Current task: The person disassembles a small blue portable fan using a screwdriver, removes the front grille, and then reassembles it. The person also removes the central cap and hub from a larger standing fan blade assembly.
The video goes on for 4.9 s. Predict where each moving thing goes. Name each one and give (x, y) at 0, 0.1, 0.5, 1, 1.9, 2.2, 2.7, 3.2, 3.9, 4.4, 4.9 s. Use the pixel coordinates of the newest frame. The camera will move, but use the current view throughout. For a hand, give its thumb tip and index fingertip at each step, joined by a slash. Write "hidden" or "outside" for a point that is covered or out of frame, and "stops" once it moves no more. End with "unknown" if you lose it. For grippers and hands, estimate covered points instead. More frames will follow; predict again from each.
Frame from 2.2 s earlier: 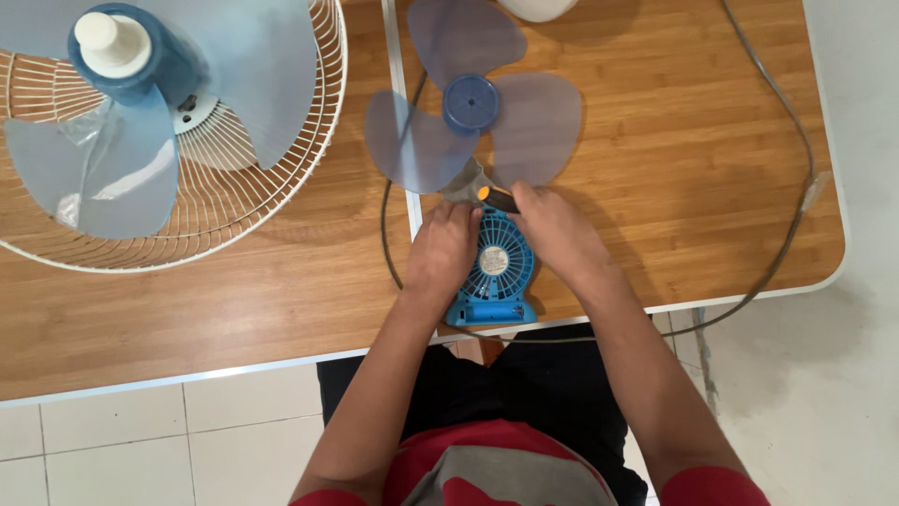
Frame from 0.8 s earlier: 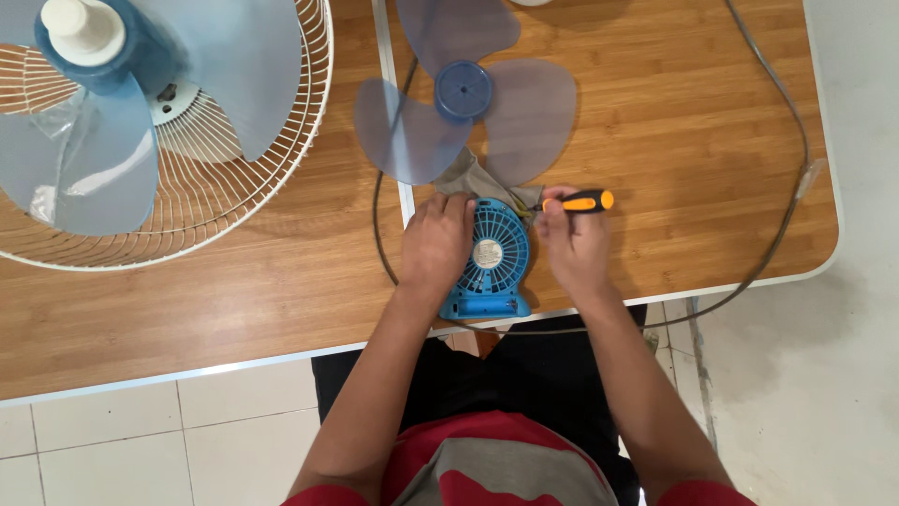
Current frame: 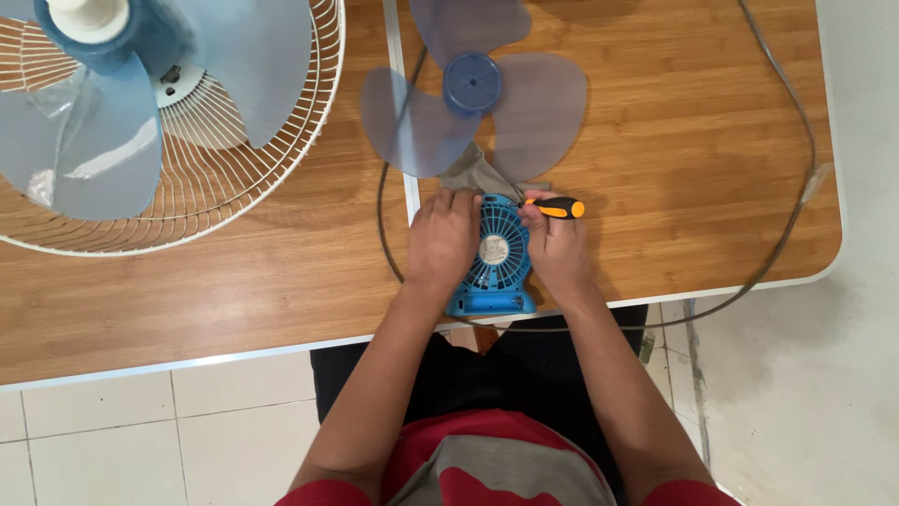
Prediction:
orange and black screwdriver: (552, 207) (551, 205) (547, 203) (543, 192) (527, 190) (524, 193) (526, 194) (524, 191) (527, 191) (525, 190) (535, 190)
left hand: (478, 200)/(470, 199) (478, 199)/(470, 198) (478, 198)/(468, 200) (477, 200)/(467, 203) (480, 200)/(466, 208) (482, 199)/(468, 207) (481, 202)/(468, 203) (494, 211)/(467, 205) stops
right hand: (526, 206)/(529, 196) (524, 204)/(527, 196) (521, 202)/(525, 195) (515, 204)/(560, 157) (526, 198)/(526, 163) (517, 195)/(528, 168) (526, 196)/(533, 173) (522, 203)/(525, 175) (532, 200)/(528, 160) (525, 202)/(530, 147) (514, 196)/(548, 179)

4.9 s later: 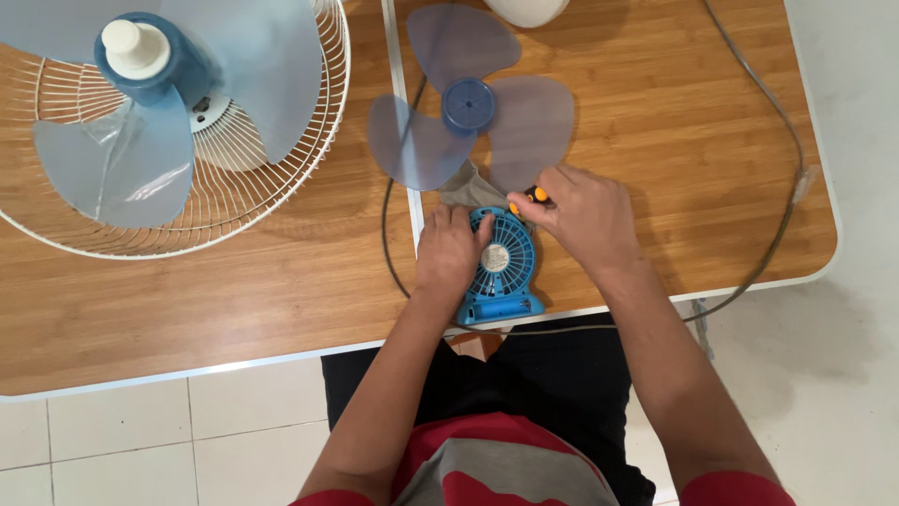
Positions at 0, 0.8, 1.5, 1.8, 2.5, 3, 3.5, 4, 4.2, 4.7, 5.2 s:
right hand: (510, 204)/(540, 188) (524, 204)/(527, 184) (541, 211)/(536, 160) (521, 212)/(519, 181) (504, 198)/(524, 170) (499, 207)/(512, 185) (509, 208)/(510, 158) (505, 195)/(536, 192) (516, 186)/(532, 172) (504, 206)/(518, 187) (529, 205)/(525, 155)

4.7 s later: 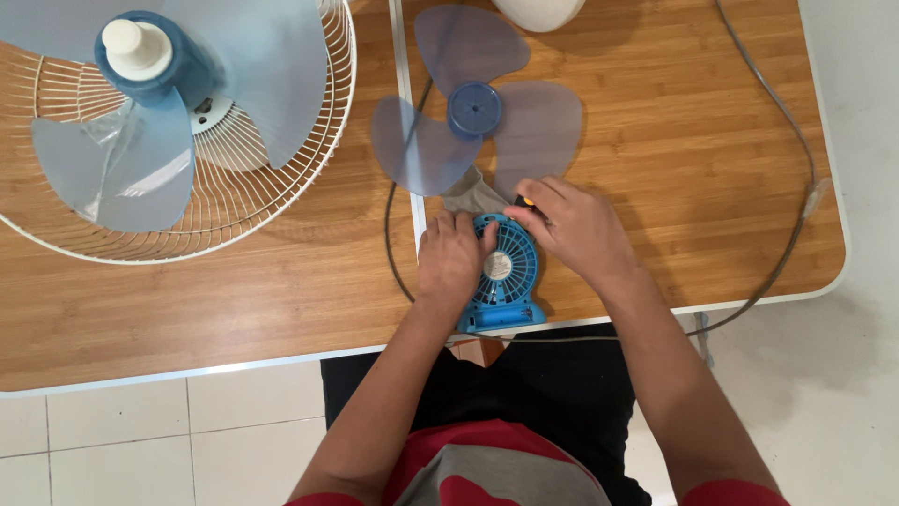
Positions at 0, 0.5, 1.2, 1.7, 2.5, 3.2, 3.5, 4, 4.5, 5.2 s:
right hand: (508, 214)/(523, 195) (534, 214)/(531, 163) (514, 213)/(527, 185) (507, 200)/(528, 171) (518, 220)/(501, 175) (508, 201)/(524, 166) (532, 222)/(505, 184) (517, 200)/(555, 194) (515, 230)/(500, 194) (516, 209)/(532, 153)

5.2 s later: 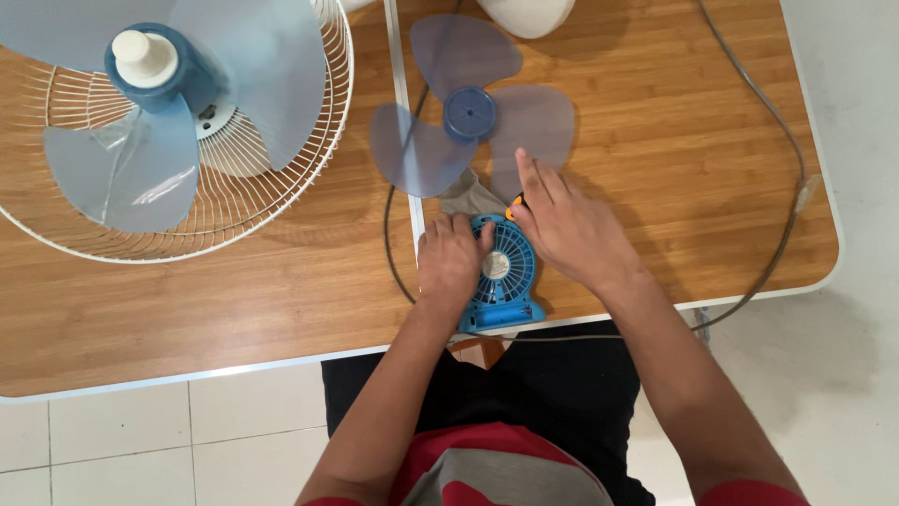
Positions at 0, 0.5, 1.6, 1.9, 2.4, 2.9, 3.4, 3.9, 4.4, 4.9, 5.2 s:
orange and black screwdriver: (517, 204) (522, 205) (522, 202) (530, 198) (514, 215) (523, 202) (518, 209) (515, 197) (586, 195) (602, 209) (600, 201)
right hand: (512, 210)/(527, 154) (517, 221)/(524, 196) (519, 215)/(510, 178) (521, 214)/(539, 189) (492, 191)/(533, 196) (528, 205)/(527, 182) (526, 222)/(511, 203) (506, 213)/(528, 192) (603, 184)/(618, 193) (590, 234)/(607, 220) (561, 230)/(565, 214)

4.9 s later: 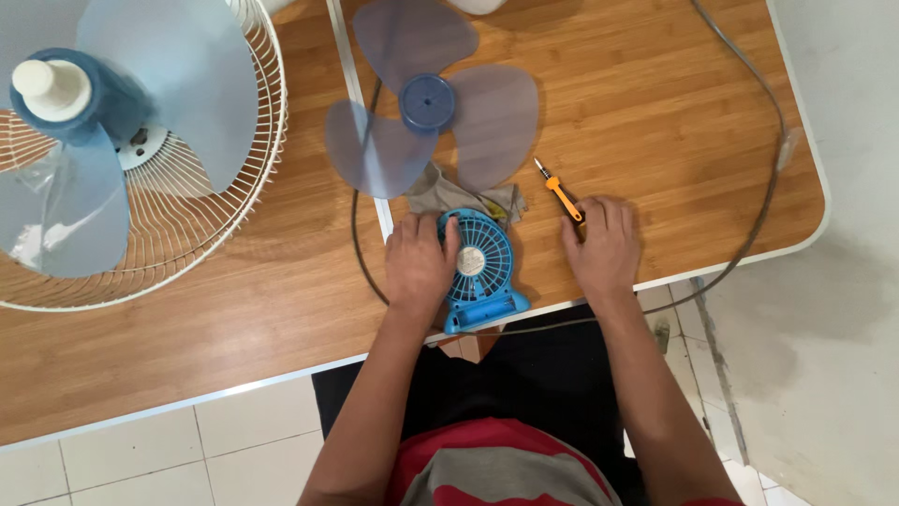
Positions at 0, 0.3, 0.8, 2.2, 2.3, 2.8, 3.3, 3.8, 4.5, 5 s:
small blue portable fan: (473, 268) (476, 267) (481, 266) (488, 264) (489, 265) (491, 268) (494, 270) (496, 267) (493, 269) (489, 268)
left hand: (454, 221)/(435, 220) (444, 220)/(436, 206) (473, 246)/(435, 224) (464, 229)/(451, 202) (466, 231)/(455, 202) (473, 232)/(462, 207) (479, 232)/(467, 212) (488, 231)/(468, 210) (486, 233)/(464, 210) (474, 230)/(455, 208)
right hand: (565, 219)/(580, 203) (533, 217)/(537, 201) (536, 206)/(540, 198) (474, 221)/(478, 212) (475, 220)/(477, 210) (472, 220)/(476, 212) (481, 221)/(483, 211) (489, 222)/(487, 209) (482, 221)/(484, 208) (491, 213)/(488, 195)

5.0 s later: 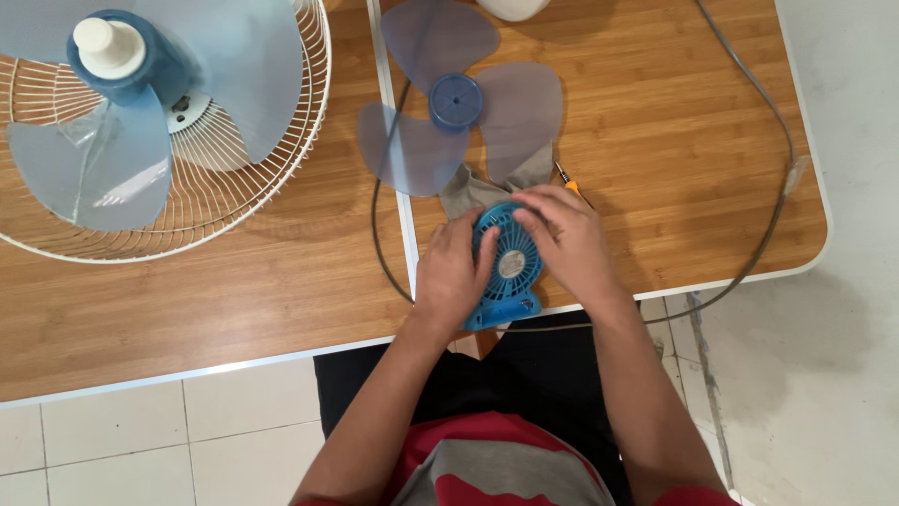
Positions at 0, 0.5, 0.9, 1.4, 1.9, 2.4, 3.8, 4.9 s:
orange and black screwdriver: (575, 190) (581, 203) (620, 188) (543, 223) (540, 226) (532, 218) (524, 218) (519, 217)
left hand: (497, 231)/(479, 208) (480, 225)/(475, 209) (486, 229)/(476, 212) (490, 230)/(478, 210) (488, 228)/(476, 210) (487, 232)/(475, 215) (477, 222)/(473, 220) (476, 225)/(471, 221)
right hand: (515, 215)/(513, 197) (583, 236)/(593, 201) (637, 196)/(637, 180) (534, 232)/(557, 209) (533, 234)/(554, 216) (526, 223)/(544, 203) (521, 225)/(535, 207) (517, 223)/(532, 205)

